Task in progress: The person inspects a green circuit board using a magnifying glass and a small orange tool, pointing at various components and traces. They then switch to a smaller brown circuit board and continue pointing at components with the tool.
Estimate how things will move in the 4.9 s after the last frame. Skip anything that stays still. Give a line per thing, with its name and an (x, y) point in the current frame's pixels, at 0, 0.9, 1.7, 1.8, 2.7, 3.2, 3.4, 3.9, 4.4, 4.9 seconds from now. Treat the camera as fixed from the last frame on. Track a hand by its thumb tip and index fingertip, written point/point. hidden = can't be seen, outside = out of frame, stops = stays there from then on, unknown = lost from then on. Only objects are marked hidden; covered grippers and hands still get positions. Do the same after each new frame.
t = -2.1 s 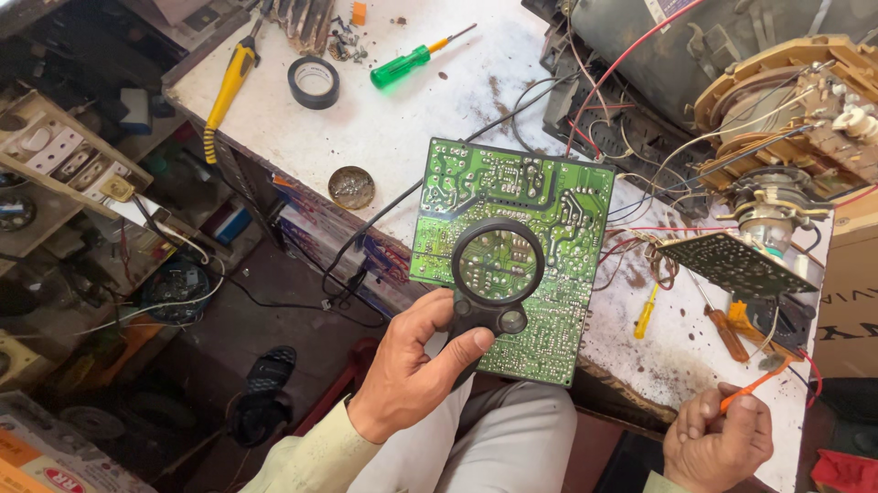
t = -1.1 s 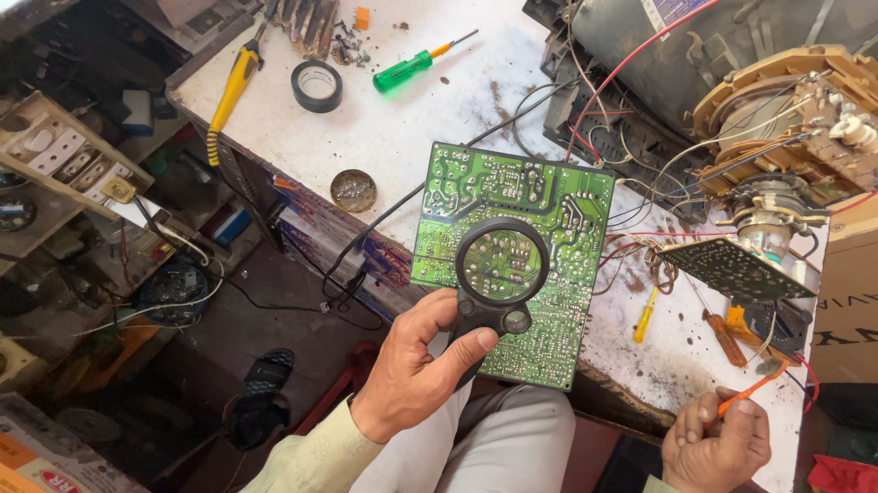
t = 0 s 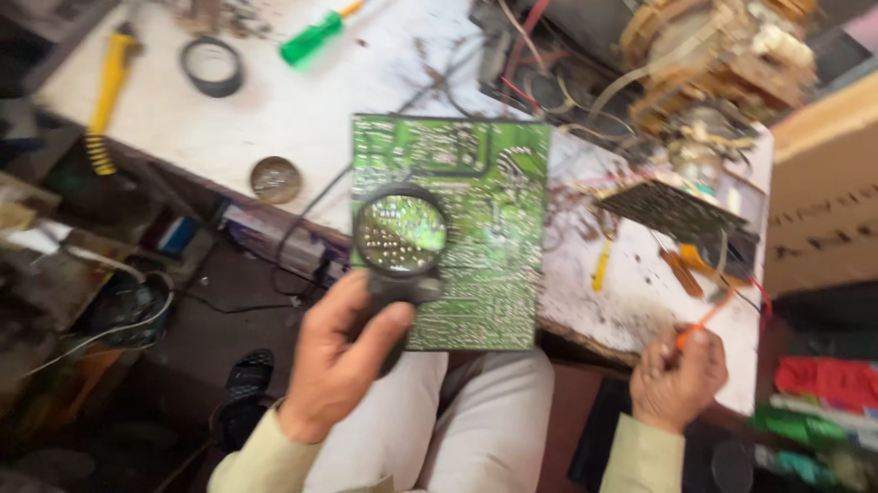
black magnifying glass: (391, 283) (510, 379) (480, 389) (478, 391) (463, 409) (446, 413) (444, 416) (437, 416) (436, 414) (433, 409)
left hand: (405, 312)/(413, 291) (517, 410)/(504, 398) (490, 421)/(487, 395) (488, 425)/(484, 398) (472, 439)/(468, 413) (456, 445)/(455, 417) (452, 446)/(452, 418) (444, 448)/(446, 417) stops

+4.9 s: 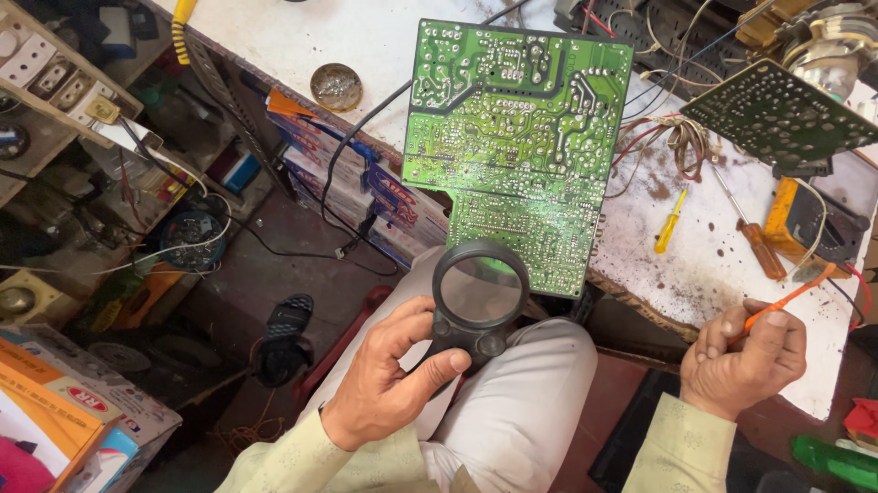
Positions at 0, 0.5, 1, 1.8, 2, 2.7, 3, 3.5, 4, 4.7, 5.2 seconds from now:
black magnifying glass: (461, 331) (462, 330) (322, 74) outside (376, 4) stops
orange toothbrush: (783, 301) (786, 301) (772, 299) (780, 305) (766, 310) stops
left hand: (464, 362)/(469, 341) (466, 364)/(469, 343) (342, 102)/(299, 124) outside (501, 290)/(480, 203) (658, 244)/(643, 200) (647, 249)/(634, 208) (641, 255)/(632, 209) (671, 230)/(660, 185) (619, 306)/(617, 258) (359, 17)/outside
right hand: (785, 313)/(749, 318) (786, 314)/(750, 317) (766, 308)/(738, 310) (764, 314)/(778, 309) (766, 311)/(794, 304) (750, 333)/(769, 328) (736, 351)/(754, 343) (728, 342)/(746, 335) (728, 343)/(743, 337) (680, 322)/(694, 314) (554, 325)/(556, 305)

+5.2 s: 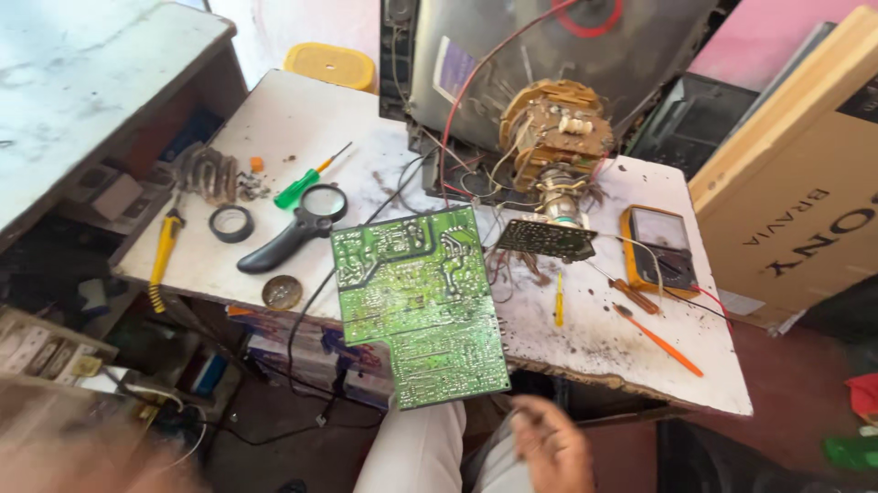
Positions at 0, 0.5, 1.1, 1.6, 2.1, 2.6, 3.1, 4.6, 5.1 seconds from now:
large green and brown circuit board: (421, 305) (423, 305) (397, 322) (418, 351) (438, 333) (435, 329) (432, 325) (420, 326) (418, 324)
left hand: (287, 311)/(304, 276) (446, 177)/(412, 203) (367, 288)/(353, 258) (472, 421)/(459, 370) (510, 428)/(509, 374) (462, 463)/(455, 434) (433, 444)/(415, 406) (448, 442)/(438, 428) (447, 438)/(437, 419)
right hand: (512, 415)/(509, 396) (479, 397)/(454, 388) (536, 368)/(450, 367) (554, 330)/(501, 331) (547, 342)/(545, 329) (524, 342)/(533, 316) (521, 328)/(528, 303) (435, 378)/(438, 366) (433, 378)/(438, 369)

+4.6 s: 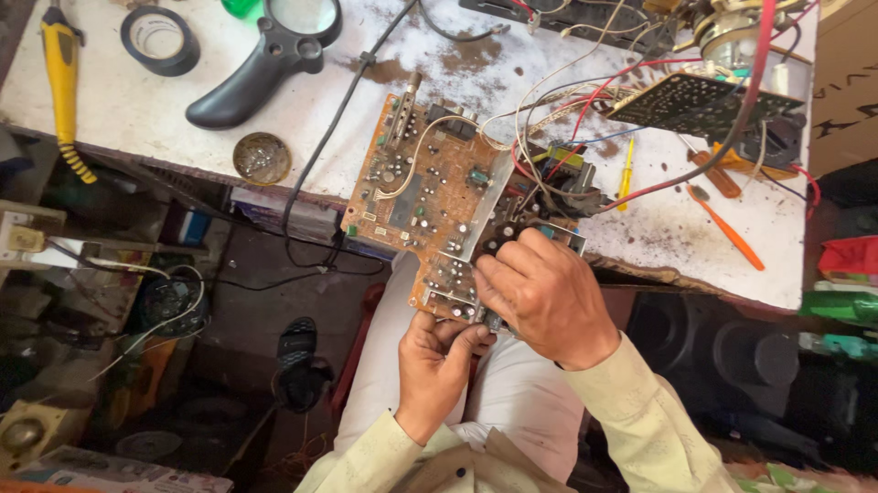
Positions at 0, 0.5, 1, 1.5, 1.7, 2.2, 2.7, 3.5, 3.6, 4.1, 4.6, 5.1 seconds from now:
right hand: (479, 279)/(484, 266) (478, 280)/(484, 271) (473, 293)/(445, 268) (510, 269)/(496, 245) (532, 276)/(531, 258) (460, 281)/(472, 273) (455, 273)/(469, 269) (433, 273)/(419, 241) (434, 271)/(419, 241) (414, 266)/(393, 241) (415, 263)/(403, 238) (447, 276)/(437, 248)

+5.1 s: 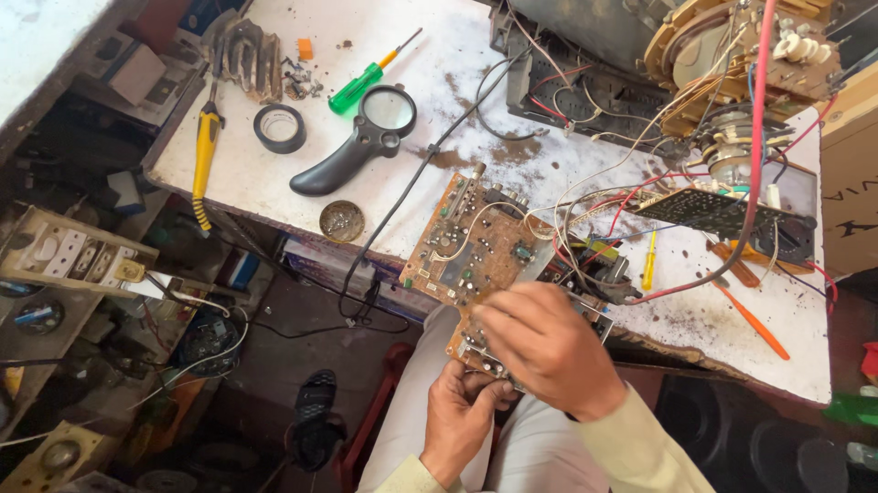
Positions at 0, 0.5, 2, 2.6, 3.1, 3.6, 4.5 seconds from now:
orange toothbrush: (753, 319) (753, 319) (503, 382) (469, 337) (478, 339) (526, 379) (466, 367)
large green and brown circuit board: (508, 281) (491, 294) (537, 314) stops
left hand: (505, 381)/(495, 369) (523, 395)/(512, 376) (440, 351)/(452, 335) stops
right hand: (491, 337)/(485, 312) (747, 348)/(755, 338) (512, 408)/(516, 382) (511, 364)/(480, 332) (510, 368)/(483, 336) (541, 406)/(543, 387) (464, 395)/(466, 386)

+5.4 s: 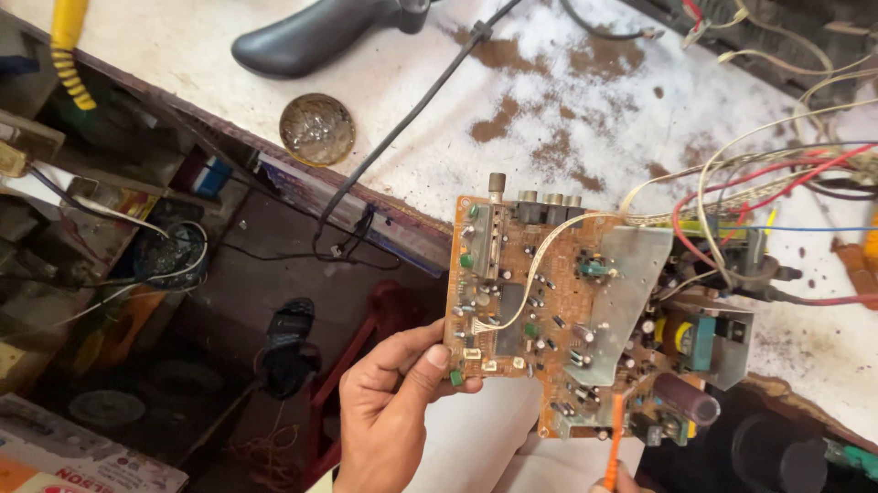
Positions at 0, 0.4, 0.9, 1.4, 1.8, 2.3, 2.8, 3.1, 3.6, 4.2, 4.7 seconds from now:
orange toothbrush: (613, 459) (501, 384) (483, 321) (506, 326) (488, 319) (493, 307) (630, 420) (517, 357) (490, 346) (513, 361) (497, 329)
large green and brown circuit board: (587, 312) (587, 309) (587, 312) (590, 312) (589, 310) (583, 309) (585, 315) (587, 314) (587, 316) (582, 332) (579, 326)
left hand: (437, 350)/(456, 324) (440, 342)/(461, 317) (445, 329)/(458, 297) (446, 329)/(459, 298) (448, 329)/(461, 300) (448, 333)/(462, 303) (449, 346)/(458, 313) (450, 342)/(462, 313) (450, 336)/(462, 307) (456, 342)/(448, 267) (458, 326)/(441, 273)
right hand: (578, 444)/(583, 430) (506, 424)/(516, 401) (506, 370)/(501, 335) (526, 363)/(516, 331) (519, 357)/(507, 330) (523, 352)/(509, 312) (611, 404)/(621, 393) (535, 391)/(540, 366) (500, 391)/(499, 368) (512, 398)/(522, 379) (492, 361)/(493, 354)

